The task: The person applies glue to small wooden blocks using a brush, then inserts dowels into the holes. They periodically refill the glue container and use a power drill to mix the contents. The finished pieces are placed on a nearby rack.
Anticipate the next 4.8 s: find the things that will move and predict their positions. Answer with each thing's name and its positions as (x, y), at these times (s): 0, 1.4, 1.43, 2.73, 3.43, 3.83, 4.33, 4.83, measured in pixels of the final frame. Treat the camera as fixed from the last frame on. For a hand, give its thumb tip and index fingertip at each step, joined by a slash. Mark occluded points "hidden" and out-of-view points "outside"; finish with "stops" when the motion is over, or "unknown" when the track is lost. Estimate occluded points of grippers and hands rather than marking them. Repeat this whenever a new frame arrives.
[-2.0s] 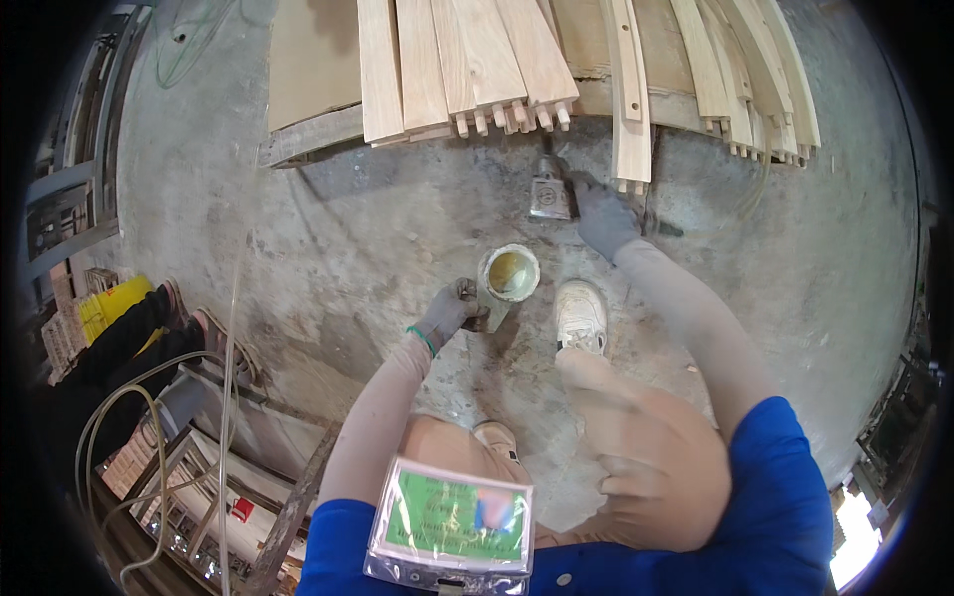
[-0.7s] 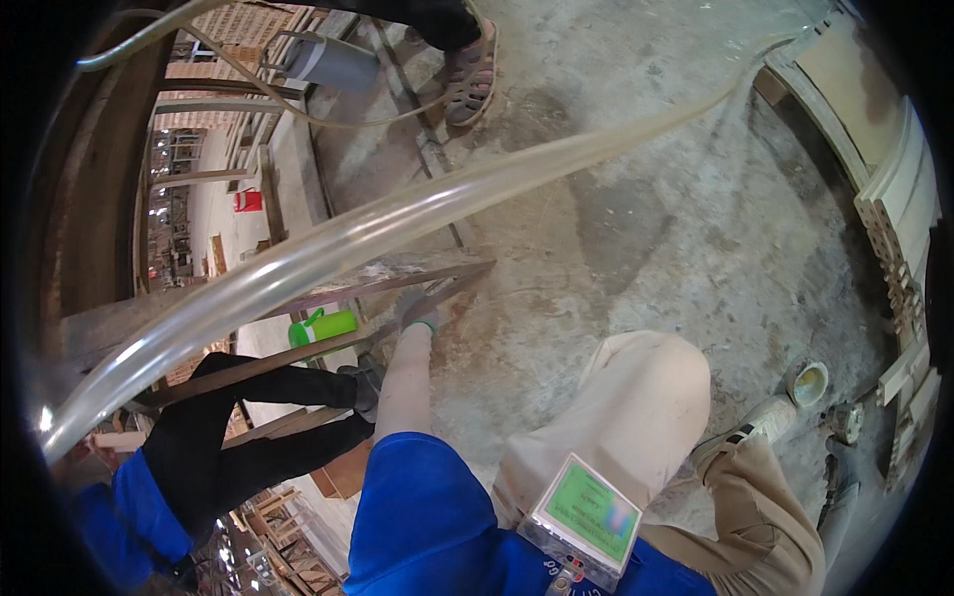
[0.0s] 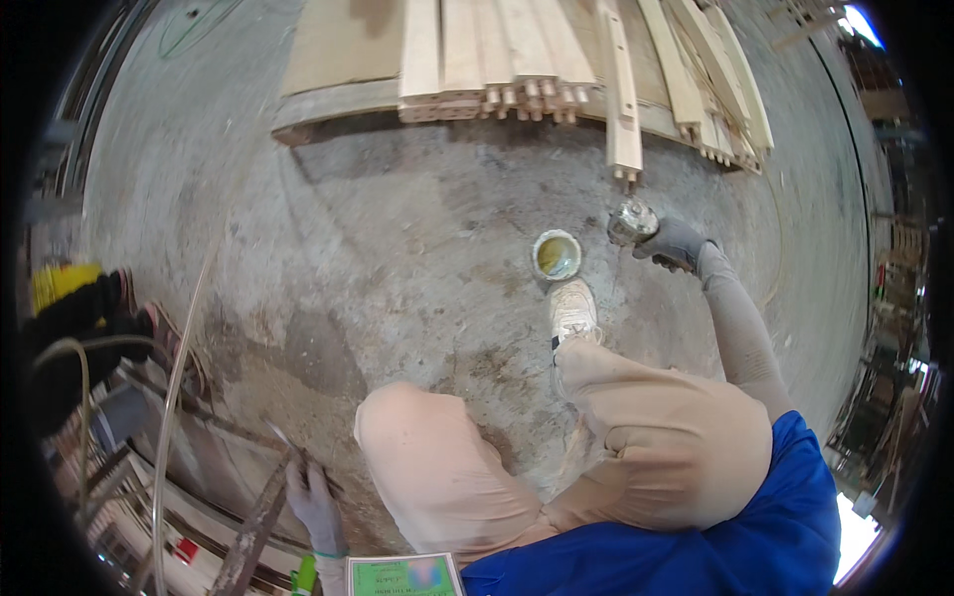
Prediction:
metal pneumatic drill: (634, 223) (634, 229) (632, 233) (638, 355) (604, 336) stops
metal mixing rod: (303, 456) (583, 260) (575, 261) (576, 271) (579, 268) (580, 262) (579, 265) (588, 260)
left hand: (323, 466)/(319, 455) (590, 261)/(595, 260) (588, 260)/(593, 259) (573, 261)/(586, 264) (577, 276)/(608, 285) (587, 280)/(611, 284) stops
right hand: (640, 257)/(648, 254) (641, 262)/(651, 263) (641, 264)/(650, 264) (655, 368)/(658, 329) (629, 356)/(648, 329) (631, 346)/(652, 326) (638, 344)/(654, 327) (649, 333)/(655, 325)

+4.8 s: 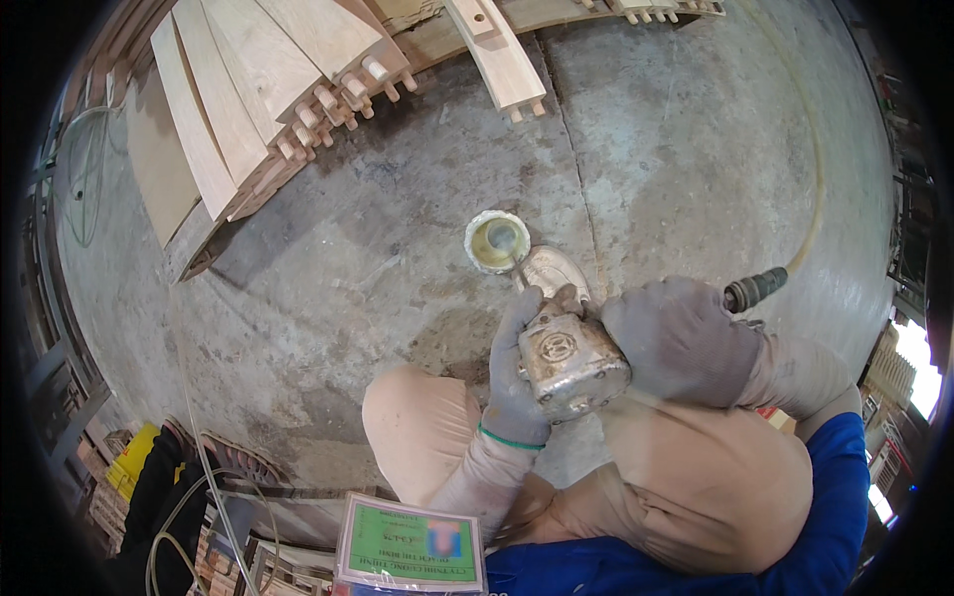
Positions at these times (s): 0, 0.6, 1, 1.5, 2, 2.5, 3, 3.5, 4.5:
metal pneumatic drill: (571, 359) (551, 372) (556, 368) (537, 362) (544, 373) (538, 364) (550, 371) stops
left hand: (531, 294)/(565, 286) (513, 305)/(559, 290) (508, 312)/(565, 292) (493, 297)/(546, 283) (505, 307)/(560, 293) (494, 302)/(542, 292) (504, 312)/(553, 294) (500, 310)/(554, 289) (504, 312)/(545, 308)
right hand: (629, 345)/(635, 331) (608, 351)/(615, 335) (611, 342)/(621, 330) (603, 336)/(616, 326) (613, 338)/(620, 330) (607, 340)/(615, 330) (615, 344)/(625, 333) (608, 345)/(619, 334) (603, 344)/(616, 331)

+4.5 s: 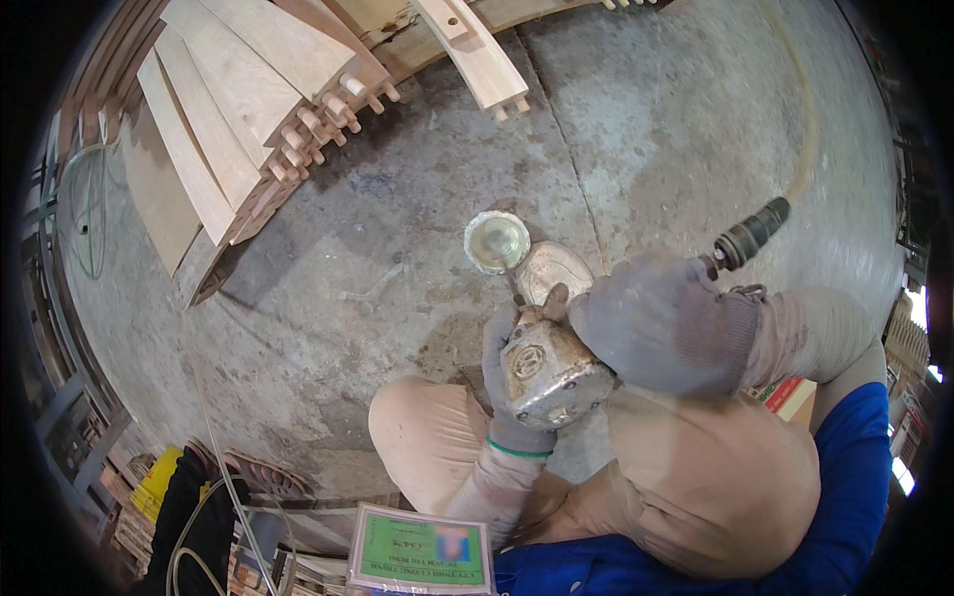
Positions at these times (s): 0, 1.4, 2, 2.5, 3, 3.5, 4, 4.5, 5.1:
metal pneumatic drill: (553, 371) (553, 372) (565, 378) (559, 376) (551, 367) (562, 368) (577, 370) (592, 389) (582, 385)
left hand: (507, 311)/(547, 305) (505, 316)/(547, 304) (514, 317)/(566, 296) (502, 318)/(560, 289) (502, 307)/(552, 281) (503, 275)/(544, 268) (509, 271)/(534, 261) (522, 295)/(551, 286) (537, 297)/(554, 276)
right hand: (607, 337)/(619, 323) (611, 337)/(623, 326) (621, 340)/(632, 329) (616, 333)/(621, 323) (618, 323)/(627, 314) (623, 326)/(628, 314) (641, 342)/(641, 318) (655, 356)/(661, 339) (654, 345)/(643, 321)

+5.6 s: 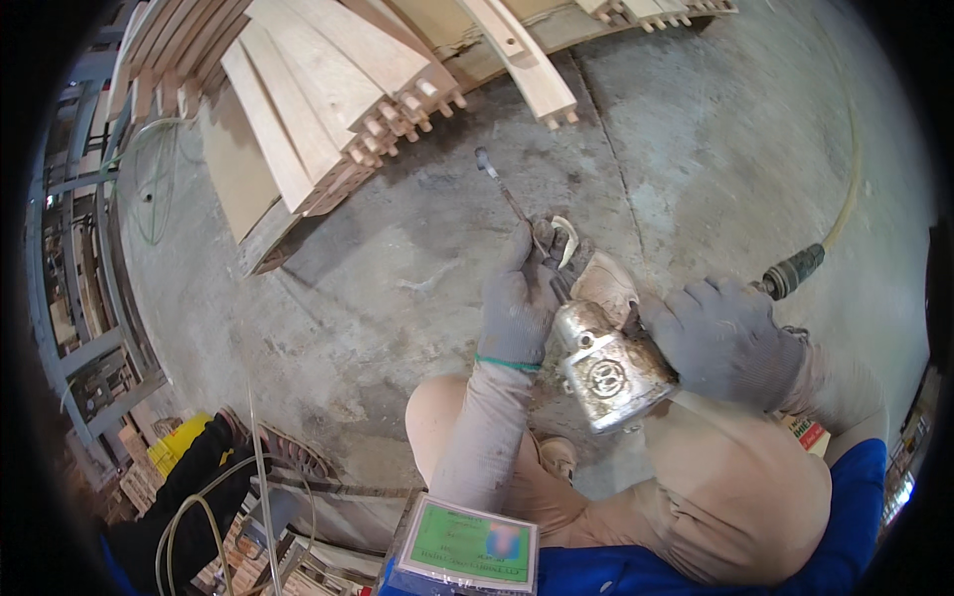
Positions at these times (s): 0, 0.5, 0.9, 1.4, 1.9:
metal pneumatic drill: (613, 372) (670, 211) (678, 192) stops
metal mixing rod: (516, 207) (453, 161) (464, 171) stops
left hand: (520, 231)/(538, 217) (461, 189)/(463, 193) (503, 272)/(498, 270) (572, 285)/(573, 278) (538, 336)/(531, 330)
right hand: (676, 336)/(674, 310) (706, 211)/(700, 189) (646, 248)/(640, 231) (582, 266)/(582, 276) (675, 320)/(667, 331)

